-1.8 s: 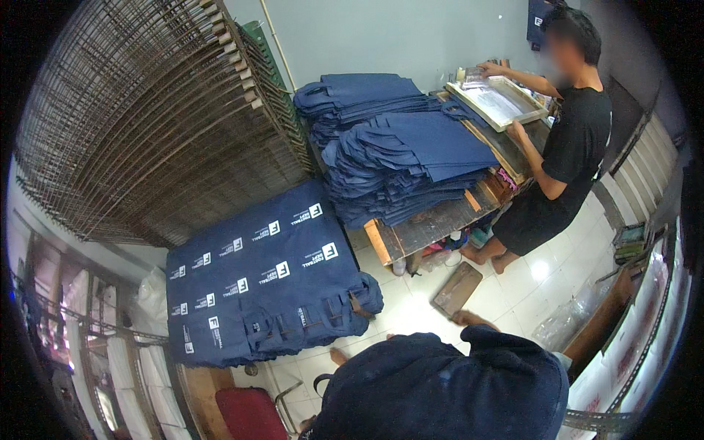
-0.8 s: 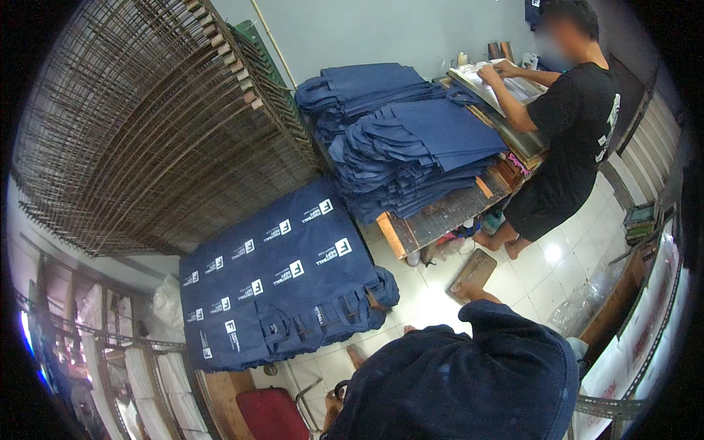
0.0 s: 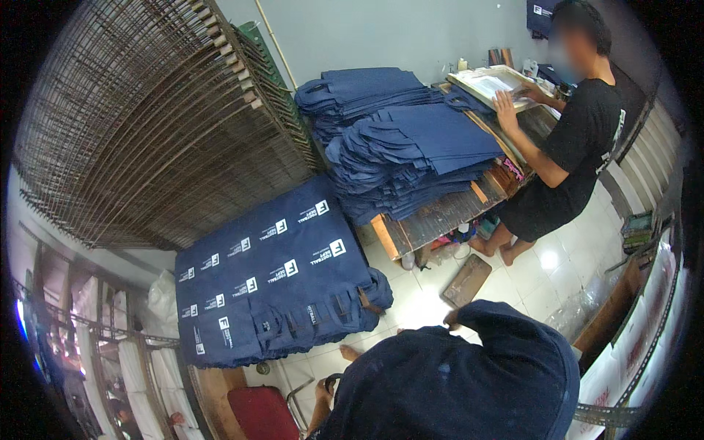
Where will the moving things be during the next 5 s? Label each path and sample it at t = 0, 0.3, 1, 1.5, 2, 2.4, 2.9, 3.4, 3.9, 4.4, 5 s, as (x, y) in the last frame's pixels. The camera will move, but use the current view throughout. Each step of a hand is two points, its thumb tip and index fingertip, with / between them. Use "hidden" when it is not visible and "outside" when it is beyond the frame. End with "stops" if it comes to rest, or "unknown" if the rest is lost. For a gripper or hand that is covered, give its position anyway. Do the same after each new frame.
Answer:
navy tote bag with white logo: hidden (473, 102) (473, 102) (440, 128) (349, 193) (268, 256) (265, 270) (290, 298) (255, 317) (265, 320) (264, 321)
left hand: (334, 379)/(330, 379) (329, 379)/(323, 379) (333, 384)/(324, 382) (328, 385)/(319, 382) (286, 300)/(308, 290) (221, 315)/(245, 266) (201, 312)/(209, 291) (243, 310)/(248, 300) (240, 343)/(237, 344) (263, 351)/(254, 355) (259, 354)/(249, 356)
right hand: (449, 333)/(447, 325) (440, 315)/(441, 305) (492, 145)/(470, 143) (437, 136)/(443, 130) (345, 202)/(286, 155) (351, 217)/(279, 184) (348, 201)/(328, 208) (388, 261)/(376, 249) (323, 269)/(317, 271) (329, 289)/(322, 287) (336, 291)/(328, 287)

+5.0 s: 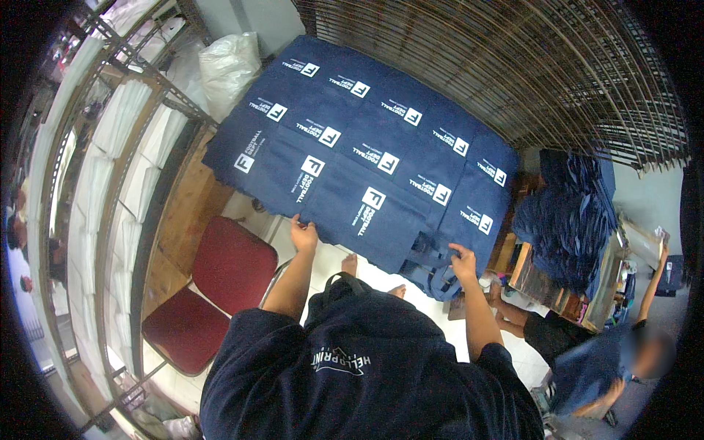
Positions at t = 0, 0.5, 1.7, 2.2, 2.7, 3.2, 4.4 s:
left hand: (312, 224)/(297, 215) (309, 222)/(298, 214) (304, 249)/(300, 246) (302, 253)/(296, 248) (329, 243)/(325, 238) outside (400, 276)/(398, 273)
right hand: (453, 257)/(450, 246) (453, 255)/(451, 243) (443, 303)/(448, 299) (449, 301)/(449, 303) (448, 315)/(447, 315) (457, 319)/(461, 316) (434, 343)/(434, 341)

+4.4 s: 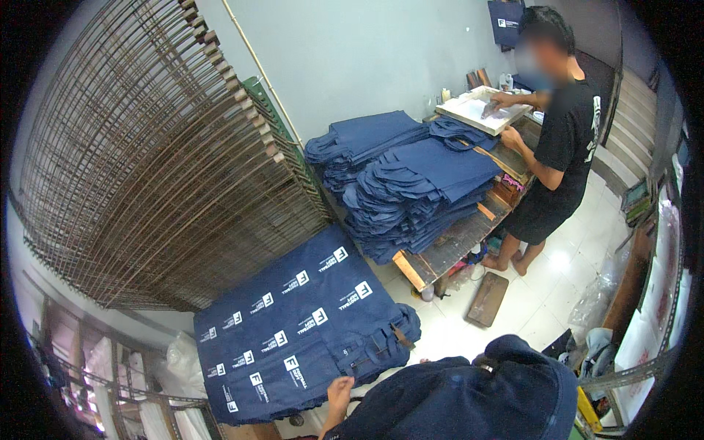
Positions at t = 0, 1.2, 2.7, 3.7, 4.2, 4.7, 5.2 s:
navy tote bag with white logo: (471, 133) (471, 133) (471, 133) (407, 142) (399, 181) (402, 314) (331, 336)
left hand: (351, 380)/(350, 380) (344, 396)/(344, 396) (348, 409)/(348, 409) (329, 410)/(329, 411) (352, 279)/(400, 278) (353, 284)/(368, 277) (319, 372)/(317, 369)
right hand: (480, 362)/(481, 360) (456, 337)/(456, 330) (460, 178)/(465, 175) (405, 116)/(406, 113) (431, 90)/(433, 88) (455, 260)/(446, 247) (401, 289)/(395, 287)

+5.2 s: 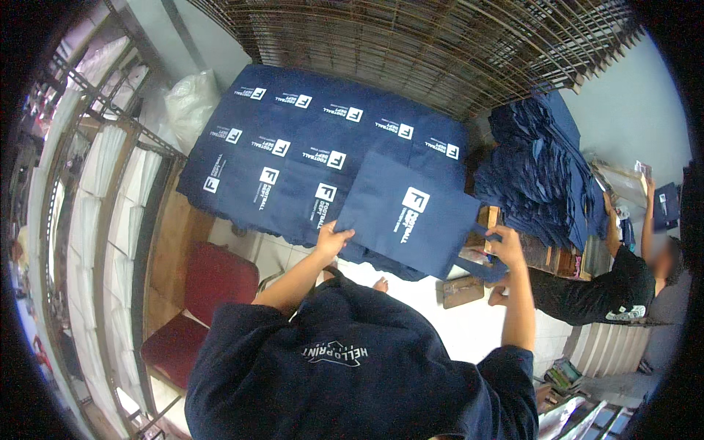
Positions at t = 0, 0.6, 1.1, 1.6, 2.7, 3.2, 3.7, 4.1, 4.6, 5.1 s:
navy tote bag with white logo: (409, 214) (387, 228) stops
wire drying rack tray: (380, 38) (380, 38) (380, 38) (380, 38) (391, 17) (378, 124) (341, 160) (339, 156) (330, 156) (330, 156)
navy tote bag with white logo: hidden hidden hidden hidden hidden hidden (615, 211) (615, 211) (601, 239) (569, 235)
left hand: (353, 229)/(349, 224) (333, 247)/(326, 238) (328, 246)/(322, 240) (326, 248)/(317, 240) outside (343, 126)/(337, 124) (314, 213)/(315, 216) (314, 225)/(313, 232) (291, 243)/(296, 256) (329, 229)/(326, 239)
right hand: (493, 242)/(489, 235) (463, 238)/(459, 230) (461, 234)/(459, 225) (461, 233)/(464, 225) (430, 326)/(436, 326) (444, 306)/(450, 303) (500, 273)/(502, 270) (583, 244)/(574, 235) (585, 192)/(589, 193) (543, 258)/(539, 253)

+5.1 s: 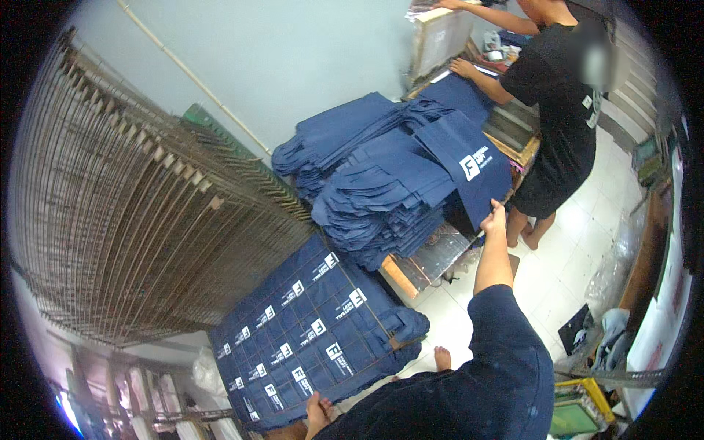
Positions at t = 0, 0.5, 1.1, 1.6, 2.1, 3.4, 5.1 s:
navy tote bag with white logo: (471, 163) (456, 183) (240, 293) (241, 388) (209, 379) (222, 352) (222, 351)
navy tote bag with white logo: (460, 97) (460, 97) hidden hidden hidden hidden (435, 145)
left hand: (314, 394)/(322, 399) (331, 348)/(321, 338) (356, 339)/(377, 309) (261, 398)/(263, 389) (193, 365)/(195, 363) (249, 365)/(253, 369) (308, 429)/(303, 426)
right hand: (491, 200)/(488, 199) (474, 168)/(456, 134) (249, 208)/(209, 170) (273, 271)/(278, 257) (381, 315)/(391, 309) (422, 364)/(434, 353) (492, 162)/(493, 166)

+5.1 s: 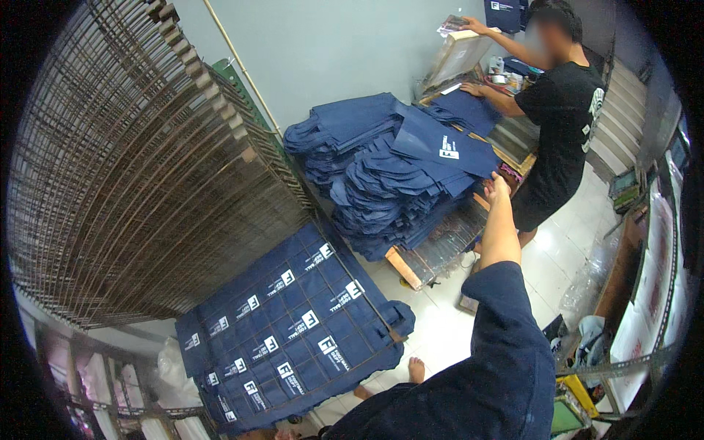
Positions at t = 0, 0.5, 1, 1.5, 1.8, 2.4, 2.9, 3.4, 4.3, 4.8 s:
navy tote bag with white logo: (442, 146) (464, 104) (461, 207) (285, 311) (264, 359) (196, 350) (219, 331) stops
left hand: (297, 430)/(290, 426) (392, 317)/(406, 309) (361, 300)/(406, 271) (276, 353)/(266, 337) (259, 375)/(245, 371) (197, 373)/(186, 370) (220, 357)/(210, 357) (222, 361)/(208, 363) (271, 416)/(256, 416) (291, 407)/(272, 402)
right hand: (493, 168)/(493, 172) (455, 32)/(450, 13) outside (395, 309)/(370, 293) (308, 356)/(303, 335) (232, 346)/(220, 332) (256, 337)/(247, 326) (256, 334)/(247, 324) (254, 333)/(250, 321) (409, 255)/(413, 250)

